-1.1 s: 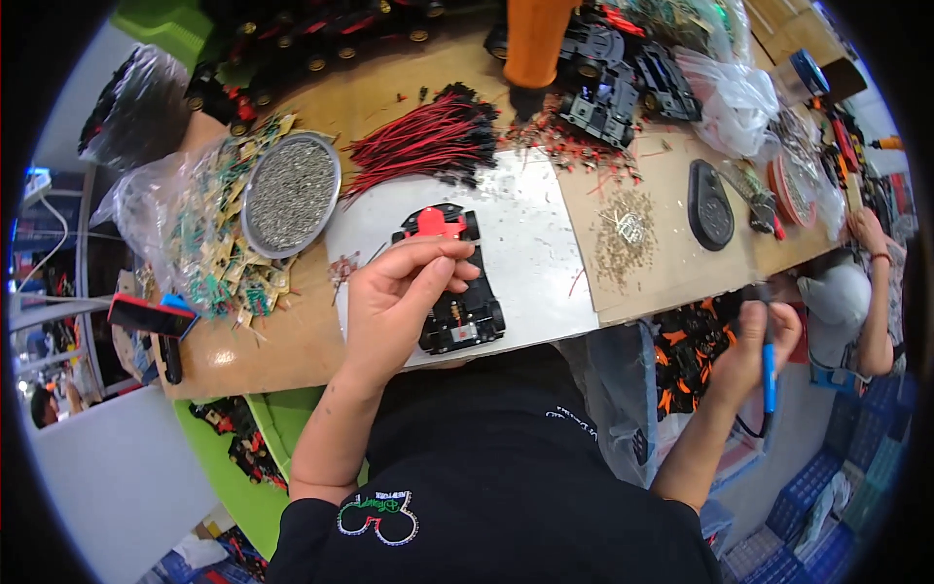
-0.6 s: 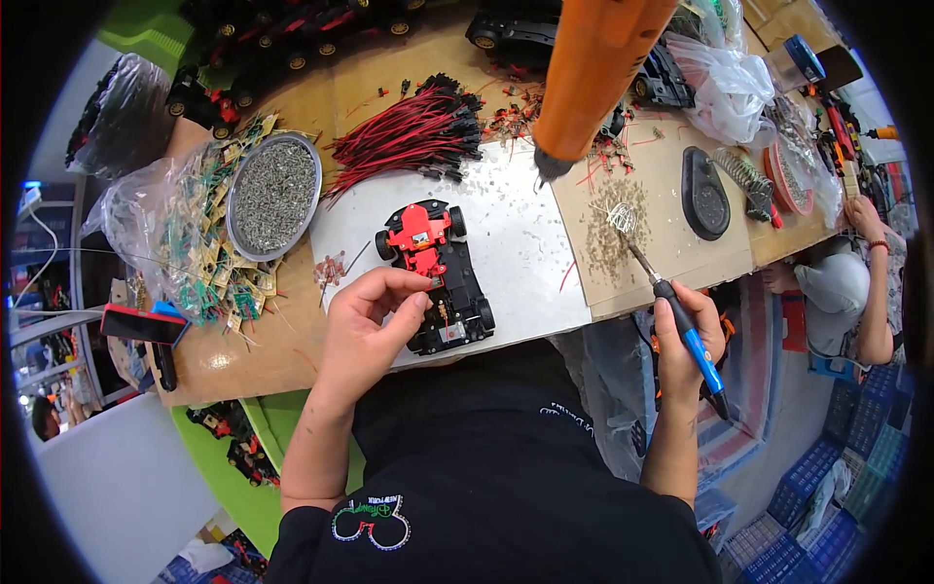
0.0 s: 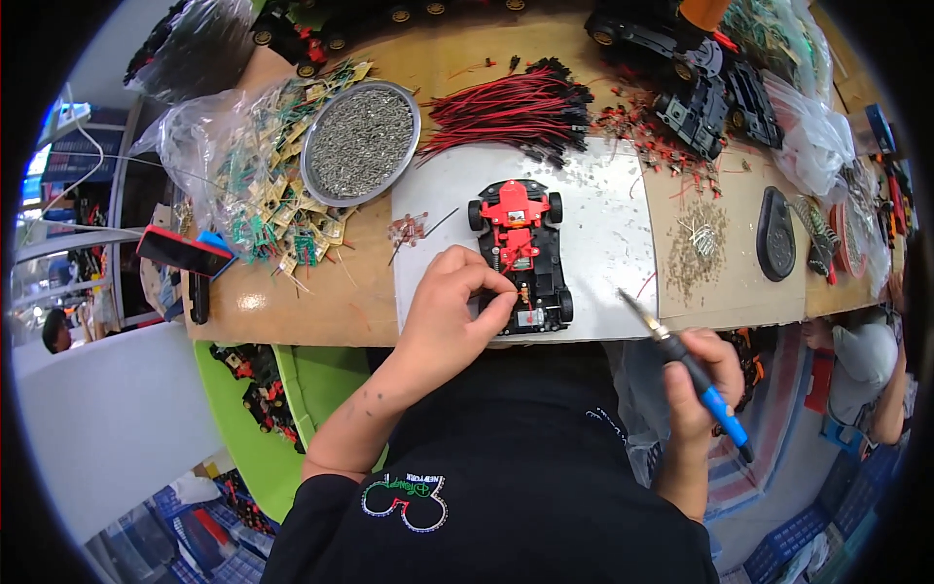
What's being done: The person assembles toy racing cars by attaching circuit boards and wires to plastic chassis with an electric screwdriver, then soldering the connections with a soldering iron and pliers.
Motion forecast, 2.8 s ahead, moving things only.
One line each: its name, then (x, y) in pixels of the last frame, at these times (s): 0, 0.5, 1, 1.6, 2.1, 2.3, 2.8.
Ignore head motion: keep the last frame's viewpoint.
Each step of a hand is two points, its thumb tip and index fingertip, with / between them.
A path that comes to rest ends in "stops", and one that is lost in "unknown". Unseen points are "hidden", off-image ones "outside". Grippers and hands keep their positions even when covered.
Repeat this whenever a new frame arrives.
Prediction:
blue and black soldering iron: (692, 372) (632, 369) (635, 366) (638, 348) (600, 313) (608, 311) (624, 291)
small green circuit board: hidden (301, 251) (301, 251) (301, 251) (301, 251) (307, 252) (320, 257)
left hand: (508, 299)/(504, 293) (507, 306)/(501, 296) (508, 306)/(503, 298) (509, 306)/(504, 297) (509, 304)/(503, 295) (388, 259)/(376, 253) (319, 271)/(313, 270)
right hand: (665, 367)/(685, 335) (594, 364)/(607, 336) (595, 362)/(607, 333) (591, 359)/(609, 316) (567, 322)/(570, 295) (575, 323)/(577, 294) (591, 300)/(596, 268)

